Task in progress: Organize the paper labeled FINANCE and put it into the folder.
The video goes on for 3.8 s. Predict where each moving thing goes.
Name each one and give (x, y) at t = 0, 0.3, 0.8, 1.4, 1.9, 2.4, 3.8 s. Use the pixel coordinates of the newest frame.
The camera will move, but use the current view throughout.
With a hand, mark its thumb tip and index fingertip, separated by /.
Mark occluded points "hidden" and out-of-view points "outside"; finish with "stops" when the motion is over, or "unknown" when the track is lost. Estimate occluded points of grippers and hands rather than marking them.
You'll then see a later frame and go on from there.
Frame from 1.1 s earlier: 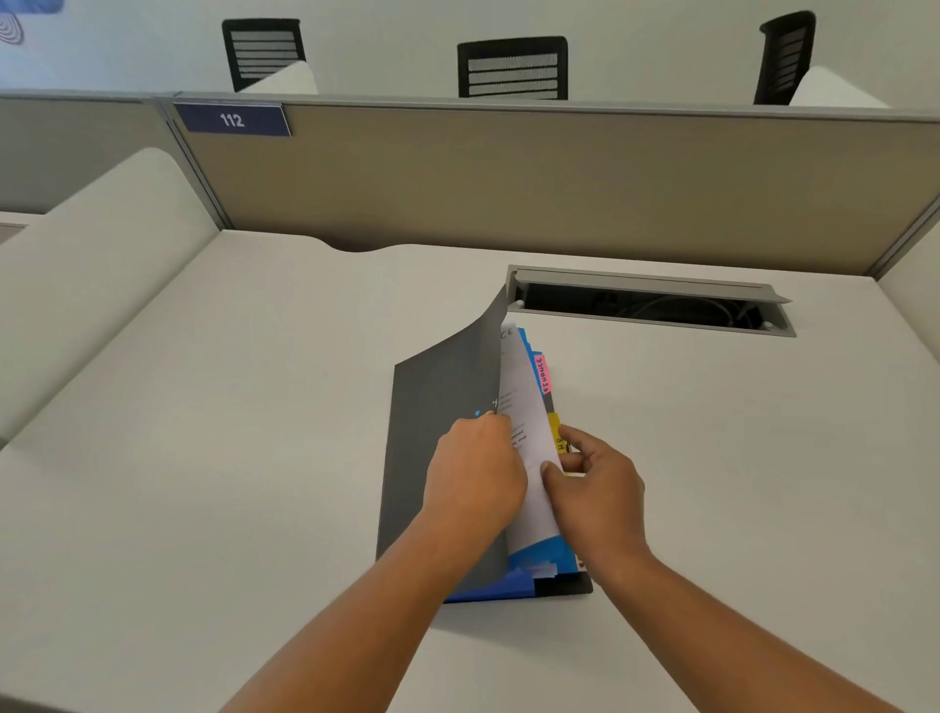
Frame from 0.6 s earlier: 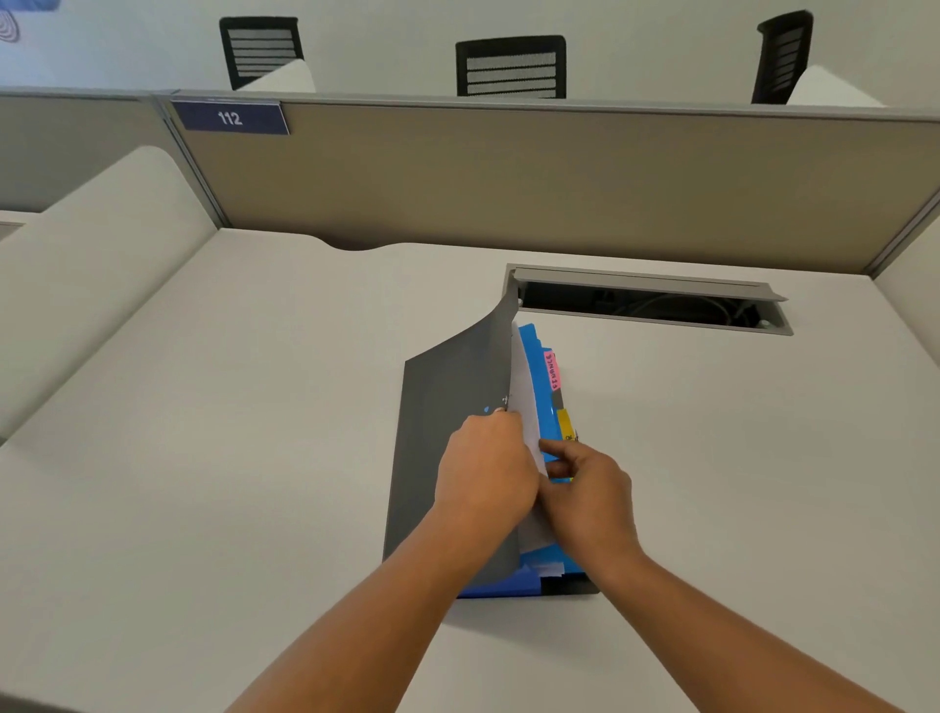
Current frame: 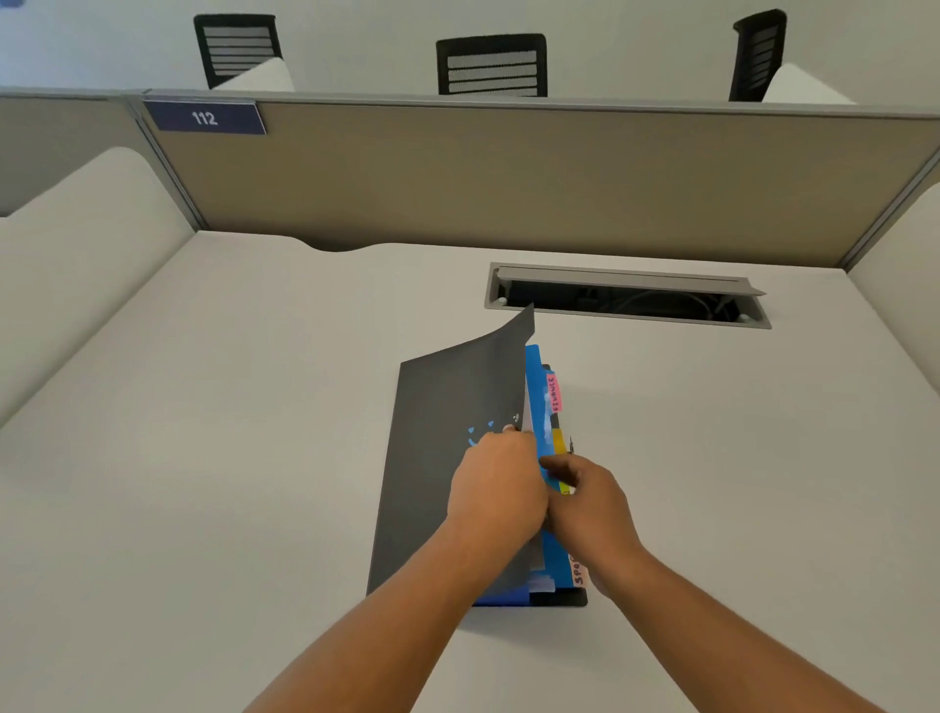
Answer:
dark gray folder with smiley and colored tabs: (464, 468) (473, 470) (519, 506) (533, 498) (534, 497) (536, 497) (548, 459)
left hand: (527, 463)/(530, 436) (548, 456)/(534, 400) (512, 523)/(486, 468) (529, 520)/(513, 463) (528, 518)/(514, 462) (529, 517)/(514, 462) (520, 478)/(499, 438)
right hand: (533, 483)/(537, 455) (550, 472)/(530, 493) (596, 565)/(615, 578) (621, 475)/(614, 467) (596, 477)/(608, 475) (594, 478)/(610, 475) (582, 495)/(601, 463)

